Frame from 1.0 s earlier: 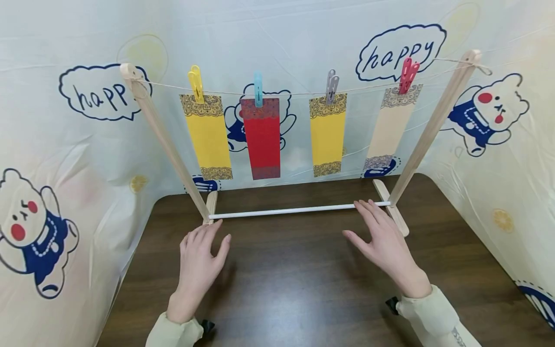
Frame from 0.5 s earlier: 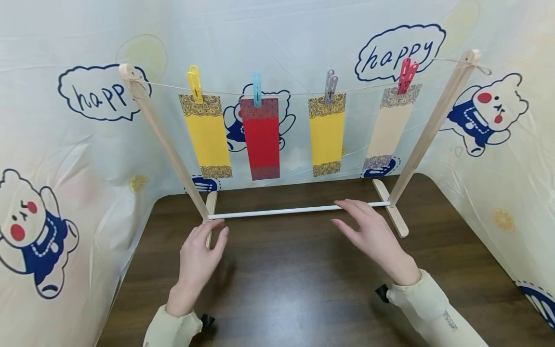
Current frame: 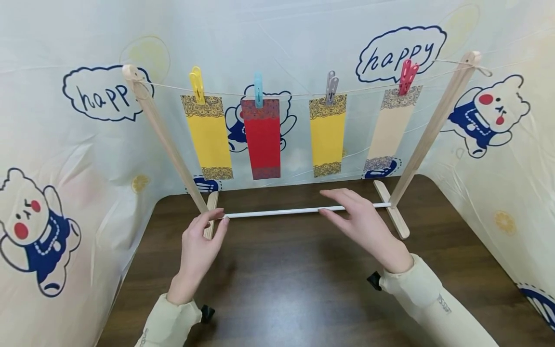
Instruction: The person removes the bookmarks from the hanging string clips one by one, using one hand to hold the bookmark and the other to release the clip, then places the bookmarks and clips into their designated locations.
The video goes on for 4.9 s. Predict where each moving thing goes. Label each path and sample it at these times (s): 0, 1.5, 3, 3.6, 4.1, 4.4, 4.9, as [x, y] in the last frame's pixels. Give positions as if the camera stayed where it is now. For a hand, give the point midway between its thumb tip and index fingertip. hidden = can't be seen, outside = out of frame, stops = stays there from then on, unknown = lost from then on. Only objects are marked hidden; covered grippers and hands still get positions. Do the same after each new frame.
left hand: [216, 216] [195, 178] [192, 157] stops
right hand: [312, 203] [263, 166] [207, 93] [189, 71] [187, 75] stops

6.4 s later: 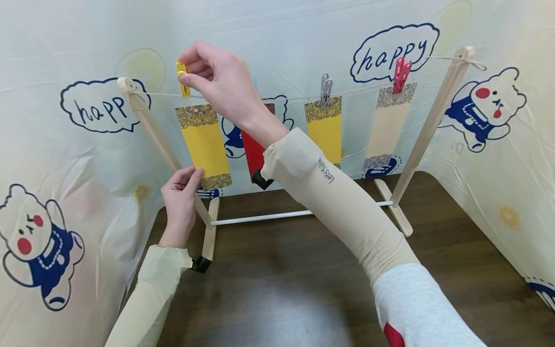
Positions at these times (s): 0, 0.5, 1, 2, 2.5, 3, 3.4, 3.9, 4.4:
yellow bookmark: [205, 147] [207, 156] [209, 162] [215, 176] [216, 183] [217, 189] [218, 197] [219, 204] [222, 212]
yellow clothespin: [183, 80] [189, 83] [196, 95] [223, 129] [244, 143] [265, 160] [281, 170] [302, 181] [323, 189]
left hand: [191, 167] [193, 175] [194, 181] [199, 194] [200, 199] [200, 207] [200, 213] [200, 221] [203, 228]
right hand: [171, 72] [177, 76] [185, 89] [213, 125] [234, 140] [257, 157] [273, 169] [294, 179] [317, 188]

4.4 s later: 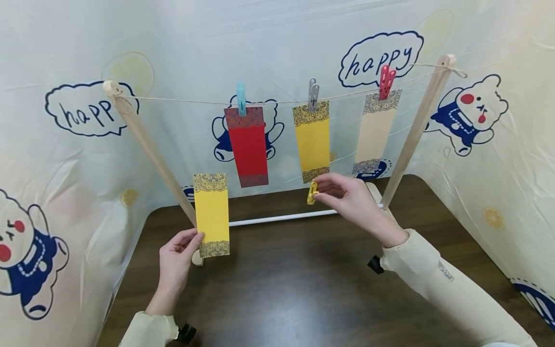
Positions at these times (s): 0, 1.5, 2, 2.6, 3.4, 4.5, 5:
yellow bookmark: [212, 216] [219, 234] [224, 242] [224, 250] [224, 262] [221, 268] [220, 269]
yellow clothespin: [312, 193] [354, 218] [358, 222] [360, 225] [361, 225] [361, 229] [362, 236]
left hand: [193, 232] [198, 251] [202, 258] [204, 264] [204, 275] [203, 283] [202, 282]
right hand: [306, 192] [348, 215] [351, 218] [353, 221] [355, 222] [353, 227] [354, 232]

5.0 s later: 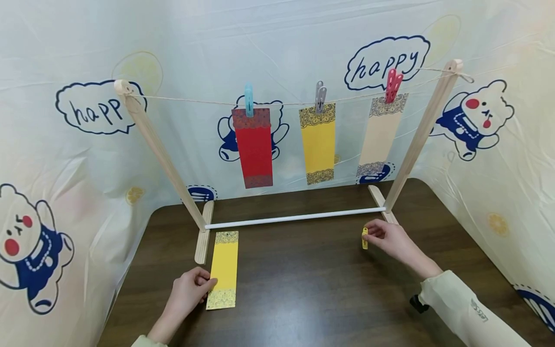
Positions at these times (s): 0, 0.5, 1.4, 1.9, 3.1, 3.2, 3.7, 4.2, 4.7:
yellow clothespin: [365, 238] [371, 242] [376, 252] stops
left hand: [205, 281] [204, 282] [209, 271] [211, 264] [213, 255] [214, 255] [216, 250] [219, 242] [223, 233]
right hand: [357, 234] [360, 237] [365, 248] [364, 250] [357, 238] [356, 237] [349, 228] [342, 222] [336, 215]

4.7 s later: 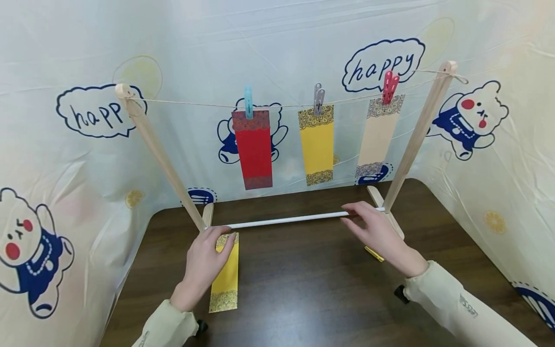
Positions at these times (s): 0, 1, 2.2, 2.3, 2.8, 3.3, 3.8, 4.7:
left hand: [224, 235] [233, 216] [233, 188] [233, 185] [236, 173] stops
right hand: [335, 216] [316, 200] [296, 162] [295, 157] [282, 130] [260, 110] [248, 96] [239, 93]

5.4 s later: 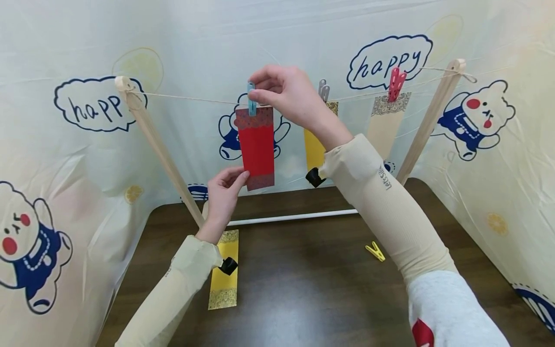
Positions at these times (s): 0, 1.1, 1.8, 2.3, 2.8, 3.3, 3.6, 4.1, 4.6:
red bookmark: [257, 149] [257, 149] [255, 150] [255, 152] [251, 157] [248, 161] [247, 163] [251, 167] [252, 175]
light blue clothespin: [252, 99] [252, 87] [253, 83] [257, 84] [264, 87] [272, 101] [278, 111] [285, 123] [295, 134]
left hand: [239, 169] [238, 170] [236, 171] [235, 173] [232, 178] [230, 183] [230, 185] [232, 189] [233, 196]
right hand: [242, 89] [243, 76] [247, 70] [251, 70] [258, 77] [265, 93] [271, 104] [280, 117] [289, 129]

